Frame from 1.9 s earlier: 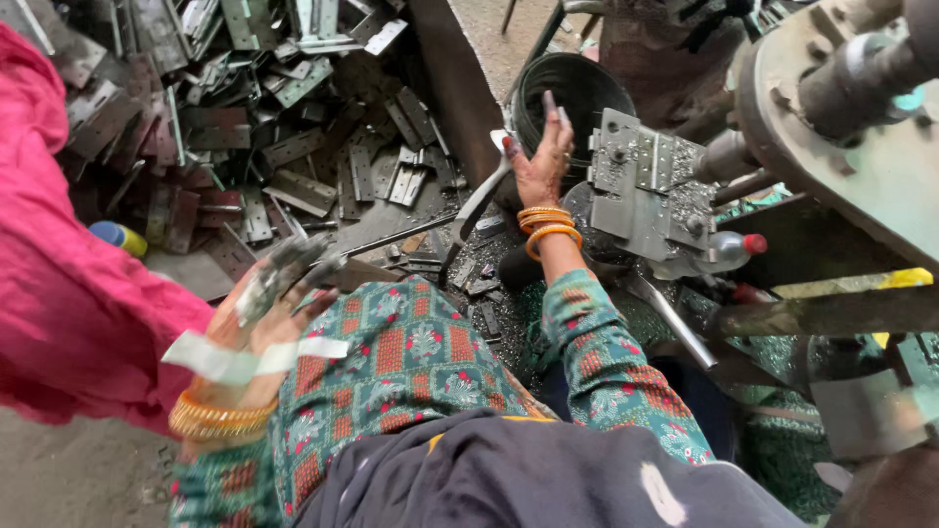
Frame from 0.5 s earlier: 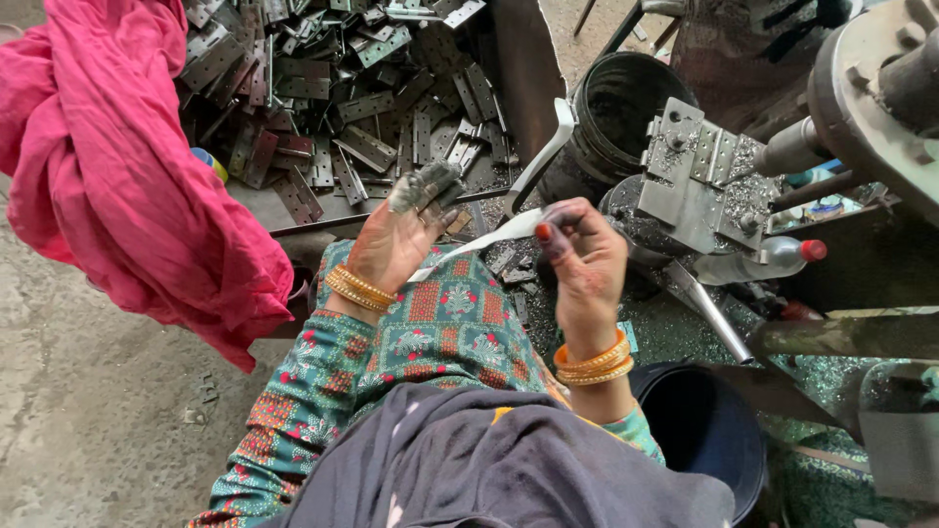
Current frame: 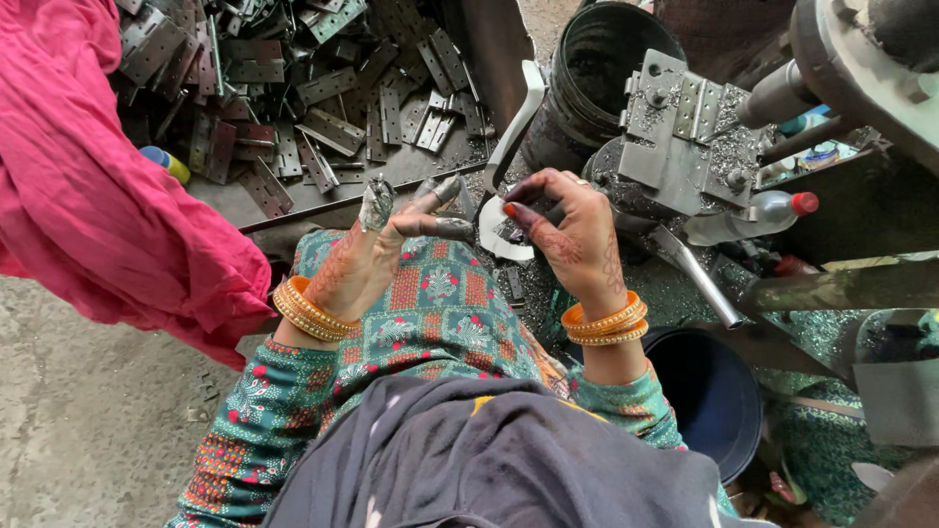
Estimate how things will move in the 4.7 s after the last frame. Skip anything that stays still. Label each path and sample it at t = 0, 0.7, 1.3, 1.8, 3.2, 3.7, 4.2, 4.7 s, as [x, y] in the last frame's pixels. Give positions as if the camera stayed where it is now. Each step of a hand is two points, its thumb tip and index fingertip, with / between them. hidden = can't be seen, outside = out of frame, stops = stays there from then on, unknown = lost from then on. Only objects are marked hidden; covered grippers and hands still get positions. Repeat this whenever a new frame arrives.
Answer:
white tape strip: [496, 235] [467, 231] [450, 242] [458, 239] [490, 233] [388, 249] [394, 231] [406, 222]
left hand: [369, 204]/[438, 222] [400, 215]/[464, 244] [402, 200]/[465, 234] [444, 230]/[458, 231] [382, 253]/[393, 244] [363, 235]/[384, 228] [347, 241]/[366, 217] [392, 247]/[392, 224]
right hand: [510, 209]/[516, 196] [484, 230]/[488, 213] [483, 254]/[486, 236] [476, 248]/[501, 194] [561, 202]/[522, 201] [382, 270]/[420, 201] [394, 256]/[424, 249] [406, 240]/[411, 203]

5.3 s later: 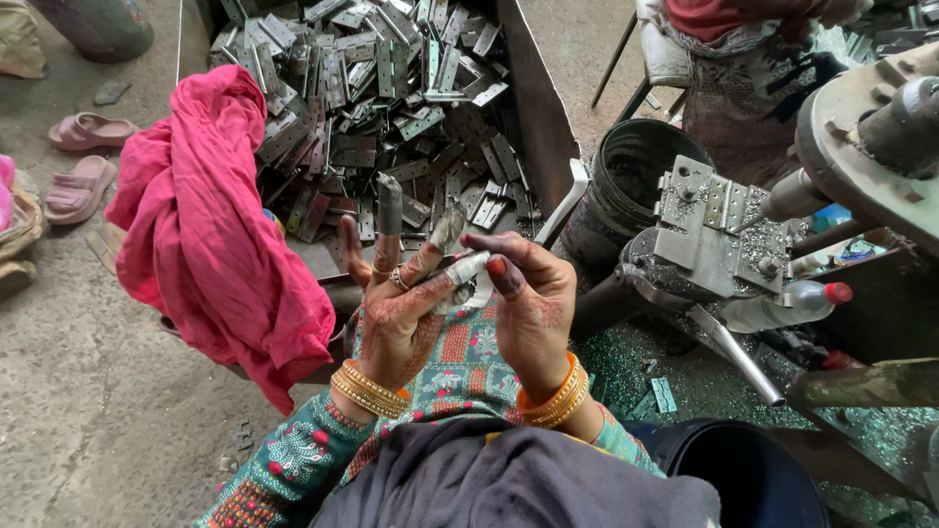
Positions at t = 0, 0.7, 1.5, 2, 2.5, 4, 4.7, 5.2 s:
white tape strip: [468, 273] [477, 263] [478, 254] [468, 246] [468, 257] [452, 285] [410, 221] [441, 225]
short white tape piece: hidden hidden hidden hidden hidden hidden [508, 313] [494, 299]
left hand: [460, 292]/[470, 271] [434, 249]/[466, 220] [455, 290]/[472, 270] [447, 263]/[459, 237] [435, 258]/[455, 247] [394, 288]/[414, 262] [338, 249]/[411, 221] [391, 253]/[433, 226]
right hand: [493, 265]/[476, 239] [485, 280]/[463, 292] [465, 258]/[463, 231] [459, 292]/[449, 289] [491, 281]/[491, 243] [456, 323]/[474, 313] [500, 269]/[504, 250] [489, 276]/[497, 253]

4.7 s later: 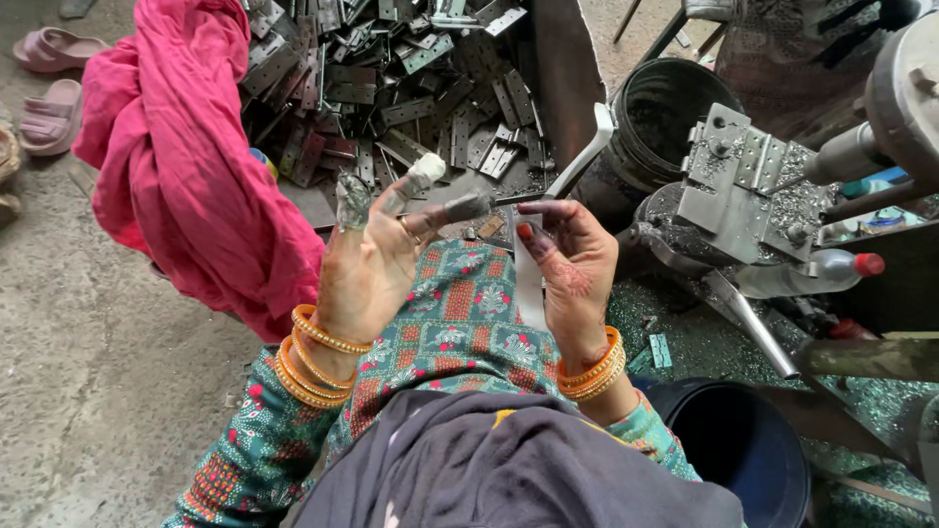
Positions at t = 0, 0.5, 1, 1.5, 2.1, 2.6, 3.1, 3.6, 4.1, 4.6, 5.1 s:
white tape strip: [425, 170] [460, 176] [468, 174] [480, 183] [478, 179] [478, 181] [482, 163] [471, 167] [485, 187] [495, 189] [498, 188]
short white tape piece: [528, 279] [514, 263] [517, 261] [531, 264] [541, 266] [529, 253] [539, 240] [515, 224] [541, 220] [559, 232] [525, 250]
left hand: [343, 200]/[427, 170] [403, 207]/[450, 176] [447, 218]/[463, 182] [475, 223]/[490, 184] [453, 215]/[481, 178] [463, 225]/[488, 182] [502, 235]/[487, 169] [507, 244]/[474, 164] [510, 262]/[483, 186] [516, 246]/[499, 197] [503, 235]/[502, 187]
right hand: [523, 229]/[528, 209] [511, 237]/[522, 212] [520, 237]/[527, 211] [529, 237]/[533, 210] [539, 235]/[551, 216] [522, 230]/[533, 213] [504, 238]/[530, 200] [558, 242]/[487, 255] [554, 215]/[544, 213] [527, 242]/[544, 231] [518, 255]/[532, 229]

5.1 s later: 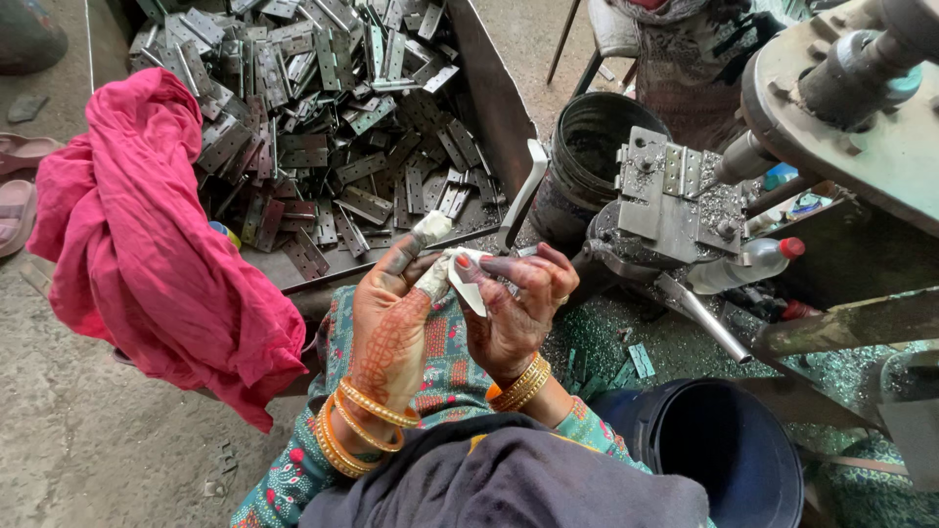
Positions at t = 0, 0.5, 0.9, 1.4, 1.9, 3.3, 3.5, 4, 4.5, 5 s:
white tape strip: [433, 227] [443, 215] [451, 222] [445, 237] [440, 201] [481, 257] [497, 273] [464, 228] [449, 187] [448, 200]
short white tape piece: [465, 279] [455, 283] [444, 247] [469, 258] [502, 247] [517, 274] [489, 247] [493, 261] [485, 243] [480, 250]
left hand: [443, 268]/[438, 226] [446, 273]/[445, 220] [445, 282]/[445, 224] [464, 281]/[449, 240] [471, 262]/[443, 218] [482, 291]/[494, 266] [483, 301]/[507, 279] [461, 291]/[457, 227] [453, 287]/[439, 204] [465, 288]/[445, 218]
right hand: [457, 283]/[466, 259] [488, 262]/[492, 235] [505, 277]/[504, 241] [487, 263]/[492, 244] [477, 261]/[478, 238] [538, 231]/[509, 249] [518, 248]/[498, 247] [488, 275]/[489, 257] [496, 263]/[490, 258] [476, 260]/[479, 247]

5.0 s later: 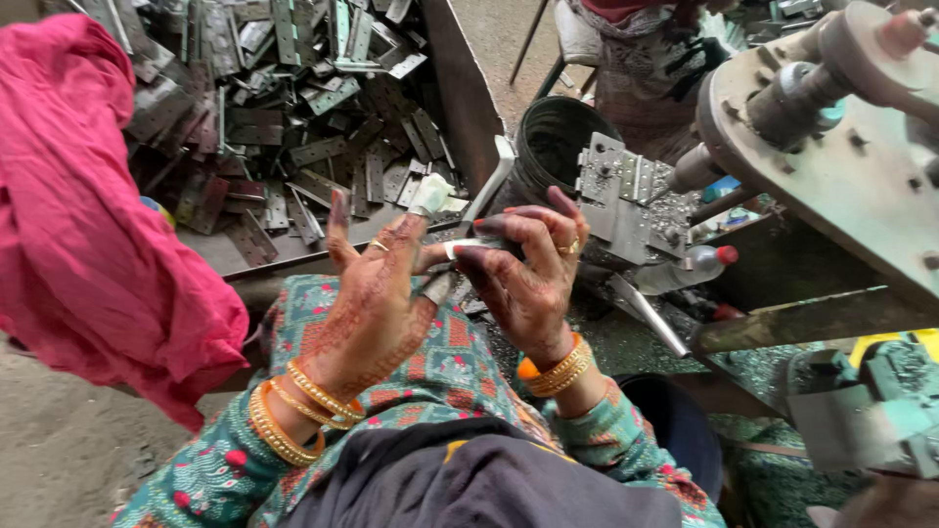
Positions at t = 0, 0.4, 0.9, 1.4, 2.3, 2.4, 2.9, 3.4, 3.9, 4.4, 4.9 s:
white tape strip: [430, 195] [433, 196] [398, 181] [475, 275] [393, 186] [419, 193] [474, 261] [501, 235] [507, 213] [512, 257] [475, 263]
short white tape piece: [459, 249] [462, 257] [446, 242] [445, 242] [443, 241] [459, 248] [497, 251] [525, 276] [528, 245] [487, 208] [452, 219]
left hand: [439, 287]/[427, 213] [430, 285]/[426, 210] [412, 277]/[399, 186] [426, 301]/[468, 263] [401, 281]/[391, 187] [423, 290]/[414, 199] [445, 290]/[481, 248] [492, 312]/[494, 237] [500, 283]/[502, 223] [477, 298]/[508, 257] [445, 306]/[475, 262]
right hand: [456, 259]/[461, 246] [468, 266]/[474, 256] [479, 284]/[480, 257] [427, 293]/[438, 285] [457, 251]/[458, 210] [479, 251]/[463, 224] [518, 262]/[490, 248] [552, 268]/[535, 255] [531, 265]/[552, 232] [535, 256]/[534, 248] [457, 272]/[475, 249]

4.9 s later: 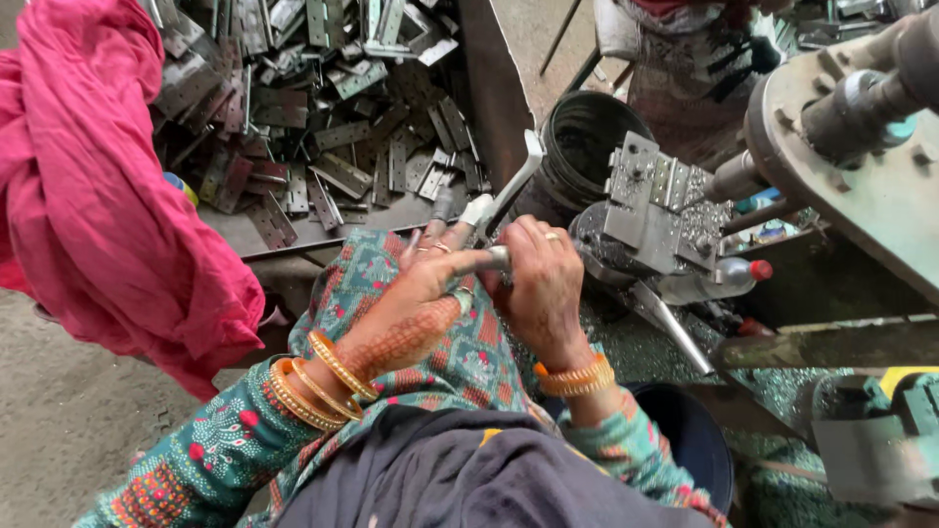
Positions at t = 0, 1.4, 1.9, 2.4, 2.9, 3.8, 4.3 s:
white tape strip: [499, 258] [490, 260] [473, 243] [458, 228] [446, 216] [507, 186] [524, 196]
short white tape piece: [477, 211] [469, 214] [477, 250] [472, 240] [433, 207] hidden hidden
white tape strip: [522, 169] [522, 169] [522, 169] [522, 169] [522, 169] [591, 227] [512, 293]
left hand: [466, 300]/[499, 257] [458, 282]/[494, 263] [449, 322]/[470, 317] [445, 313]/[475, 293] [444, 246]/[443, 221] [468, 236]/[503, 190] [530, 288]/[532, 202]
right hand: [480, 266]/[499, 244] [487, 277]/[501, 239] [465, 320]/[472, 316] [462, 296]/[472, 291] [524, 162]/[555, 150] [602, 218]/[615, 209] [538, 264]/[542, 260]

